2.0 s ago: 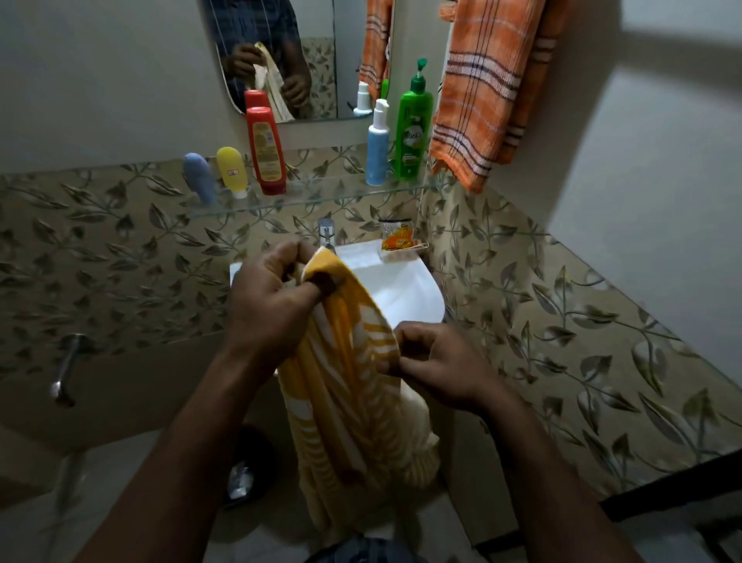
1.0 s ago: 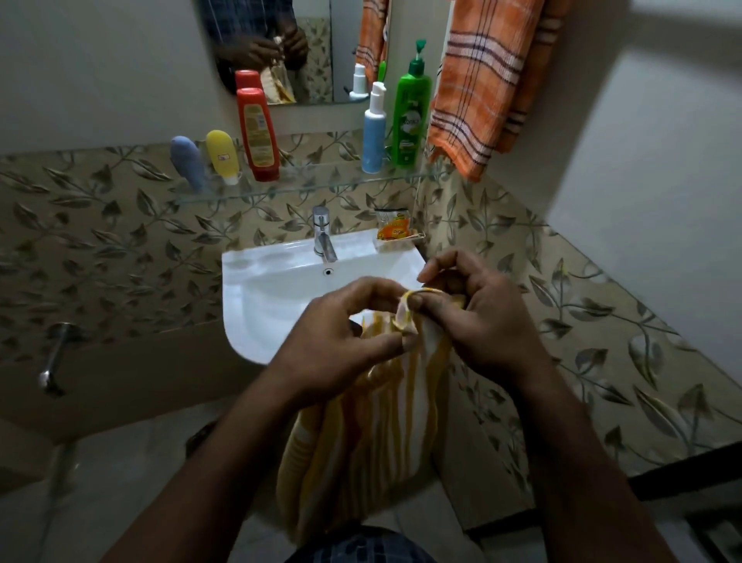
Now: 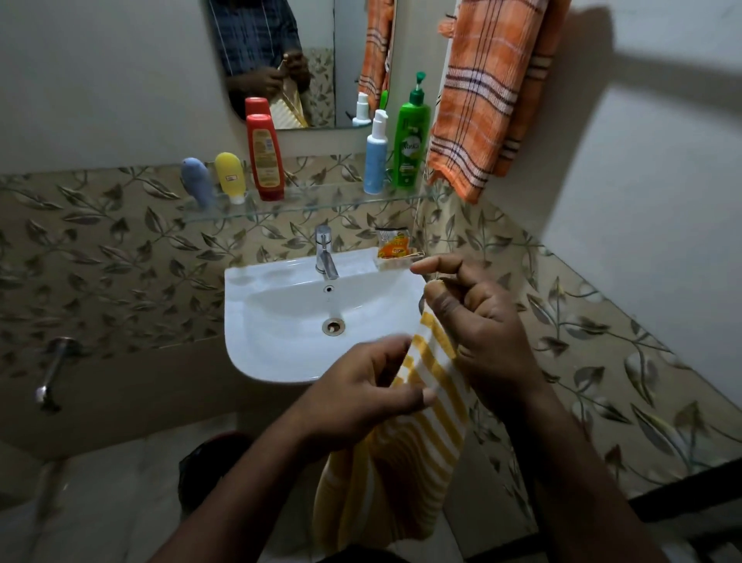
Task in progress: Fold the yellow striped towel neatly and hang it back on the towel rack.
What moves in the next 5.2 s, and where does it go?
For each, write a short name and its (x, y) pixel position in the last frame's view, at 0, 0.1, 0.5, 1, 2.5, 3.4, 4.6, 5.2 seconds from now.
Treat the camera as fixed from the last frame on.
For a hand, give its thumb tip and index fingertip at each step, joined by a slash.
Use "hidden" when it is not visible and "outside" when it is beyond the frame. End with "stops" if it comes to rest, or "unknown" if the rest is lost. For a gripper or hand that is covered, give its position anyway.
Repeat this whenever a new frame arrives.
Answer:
yellow and white striped towel: (400, 453) (403, 453) (375, 442) (365, 433) (370, 418) (348, 451) (337, 455) (348, 437)
left hand: (431, 391)/(437, 367) (434, 394)/(425, 392) (388, 340)/(386, 341) (366, 395)/(360, 405) (338, 372)/(338, 375) (354, 351)/(359, 357) (354, 364)/(352, 362) (329, 352)/(330, 351)
right hand: (433, 282)/(419, 270) (446, 273)/(432, 267) (403, 320)/(388, 320) (462, 283)/(451, 303) (428, 313)/(424, 313) (344, 380)/(363, 381) (345, 389)/(356, 375) (346, 390)/(355, 349)

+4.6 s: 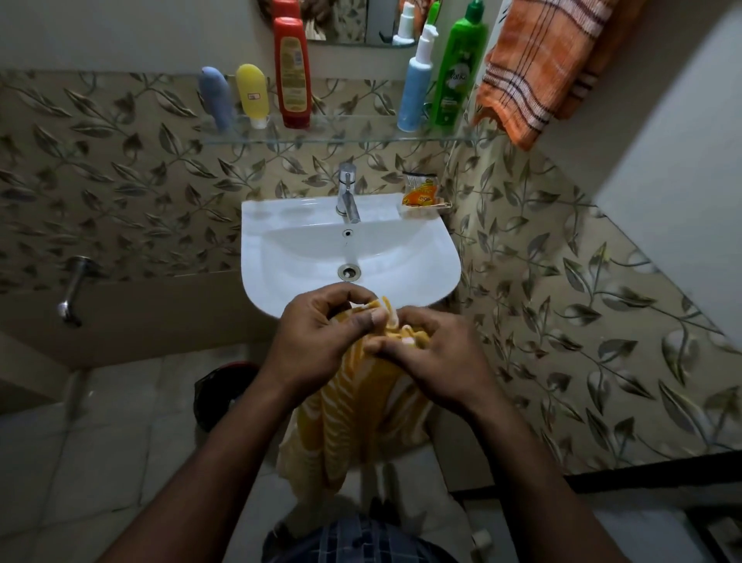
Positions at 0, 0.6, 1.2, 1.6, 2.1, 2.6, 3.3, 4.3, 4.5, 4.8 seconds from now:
yellow and white striped towel: (359, 400) (372, 384) (384, 361) (377, 387) (352, 416) (391, 363) (379, 365) (399, 370) (406, 358) (408, 416)
left hand: (384, 312)/(382, 311) (357, 298)/(359, 296) (347, 292)/(354, 298) (387, 324)/(375, 326) (387, 323)/(387, 314) (356, 321)/(343, 322) (296, 297)/(294, 290) (386, 293)/(410, 292) (377, 295)/(397, 290) (433, 306)/(423, 312)
right hand: (372, 337)/(382, 324) (374, 338)/(384, 297) (457, 278)/(459, 274) (417, 304)/(416, 304) (363, 349)/(369, 336) (441, 296)/(441, 284) (423, 322)/(424, 317) (449, 284)/(441, 310) (509, 251)/(470, 293) (459, 243)/(438, 275)

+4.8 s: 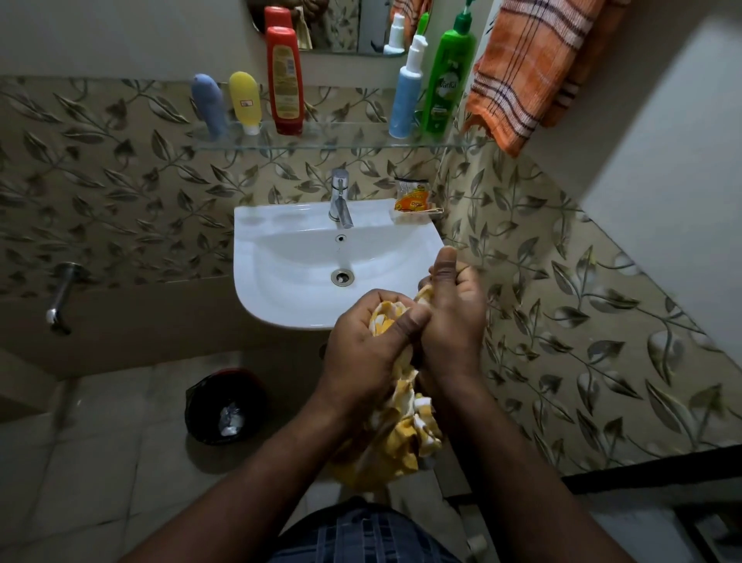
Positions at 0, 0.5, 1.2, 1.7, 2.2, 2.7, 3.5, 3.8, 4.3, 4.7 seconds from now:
yellow and white striped towel: (400, 418) (368, 387) (349, 413) (354, 401) (361, 402) (360, 405) (380, 385) (385, 357) (421, 363) (415, 379)
left hand: (424, 308)/(414, 314) (356, 273)/(362, 266) (331, 265)/(335, 247) (363, 292)/(359, 290) (354, 280)/(359, 283) (361, 291)/(367, 291) (339, 318)/(343, 307) (317, 331)/(330, 315) (397, 344)/(410, 317) (415, 309)/(416, 305)
right hand: (449, 246)/(429, 278) (420, 280)/(411, 280) (347, 332)/(344, 325) (383, 285)/(391, 280) (384, 288)/(384, 279) (383, 299)/(387, 293) (442, 262)/(433, 257) (451, 241)/(450, 238) (471, 221)/(470, 222) (475, 225)/(472, 225)

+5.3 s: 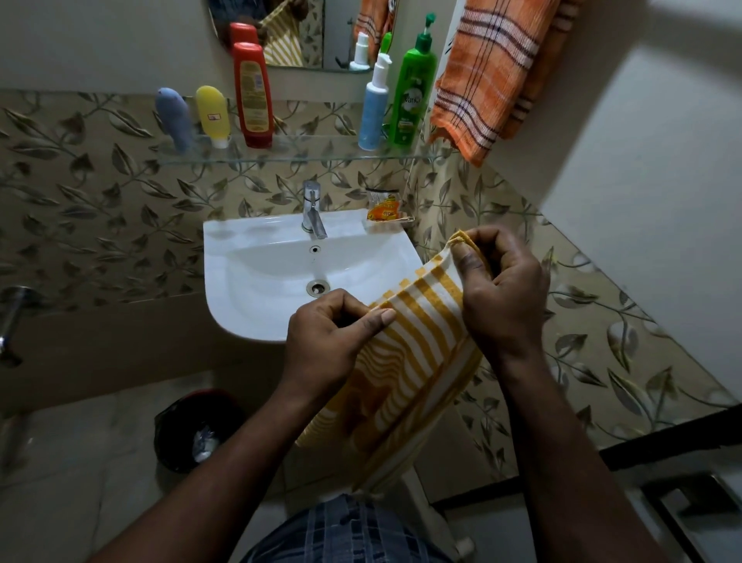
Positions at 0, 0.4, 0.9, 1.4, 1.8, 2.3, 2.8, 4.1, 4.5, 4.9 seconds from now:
yellow and white striped towel: (400, 371) (391, 372) (398, 390) (395, 403) (397, 399) (385, 410) (369, 411) (374, 405) (387, 410) (388, 400)
left hand: (388, 311)/(369, 325) (375, 309)/(363, 303) (372, 299)/(375, 320) (410, 293)/(404, 283) (409, 292)/(403, 292) (405, 297)/(407, 295) (392, 299)/(392, 302) (380, 313)/(388, 308) (399, 333)/(392, 338) (392, 323)/(388, 309)
right hand: (464, 241)/(462, 239) (462, 250)/(460, 261) (464, 256)/(457, 271) (433, 275)/(427, 283) (421, 294)/(444, 280) (426, 292)/(434, 292) (412, 293)/(420, 291) (415, 282)/(435, 279) (419, 284)/(435, 284) (430, 285)/(445, 286)

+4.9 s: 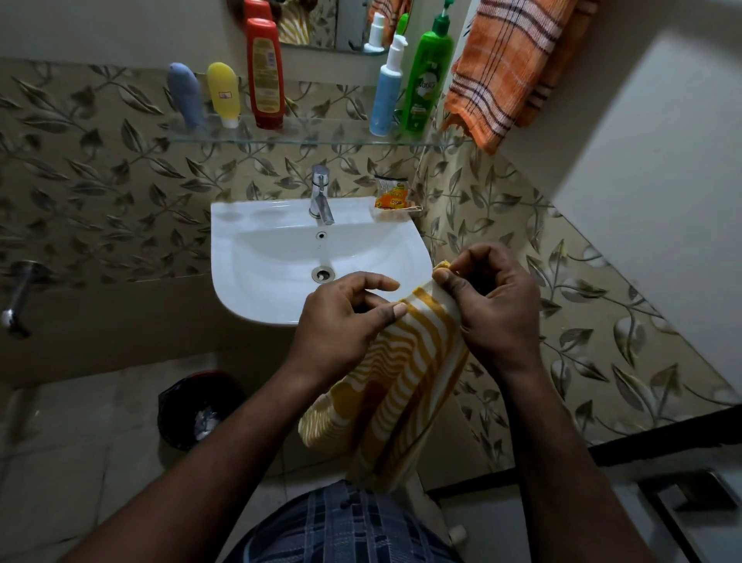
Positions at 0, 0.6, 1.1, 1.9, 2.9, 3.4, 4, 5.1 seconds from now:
yellow and white striped towel: (392, 383) (377, 375) (370, 386) (375, 379) (404, 366) (395, 368) (381, 399) (408, 376)
left hand: (399, 307)/(395, 294) (402, 298)/(395, 296) (390, 281)/(397, 279) (383, 321)/(384, 311) (396, 313)/(387, 316) (384, 292)/(388, 297) (406, 321)/(409, 315) (387, 318)/(388, 311)
right hand: (439, 270)/(454, 272) (446, 264)/(462, 262) (439, 285)/(420, 269) (415, 277)/(420, 277) (459, 260)/(468, 256) (459, 277)/(476, 256) (403, 335)/(409, 331) (461, 289)/(470, 286)

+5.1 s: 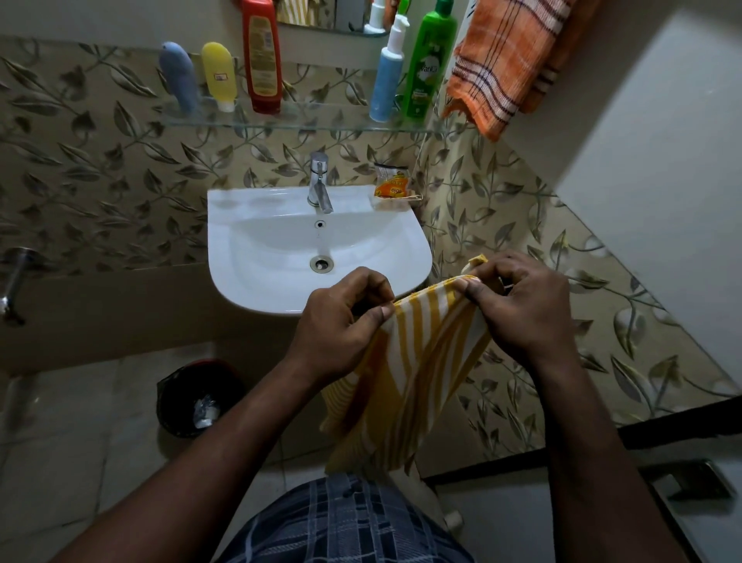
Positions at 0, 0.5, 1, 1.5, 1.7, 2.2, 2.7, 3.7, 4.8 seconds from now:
yellow and white striped towel: (406, 366) (405, 360) (401, 358) (374, 391) (372, 389) (391, 365) (404, 354) (392, 354) (366, 382)
left hand: (385, 307)/(387, 301) (393, 338)/(397, 334) (378, 326)/(389, 316) (392, 329)/(391, 312) (390, 329)/(381, 308) (386, 338)/(381, 335) (379, 322)/(373, 312) (365, 301)/(351, 302) (399, 316)/(399, 308)
right hand: (461, 279)/(470, 276) (481, 262)/(488, 267) (481, 277)/(498, 264) (399, 335)/(401, 319) (404, 323)/(418, 321) (444, 288)/(457, 287) (464, 272)/(478, 273) (467, 268)/(480, 270) (397, 322)/(409, 318)

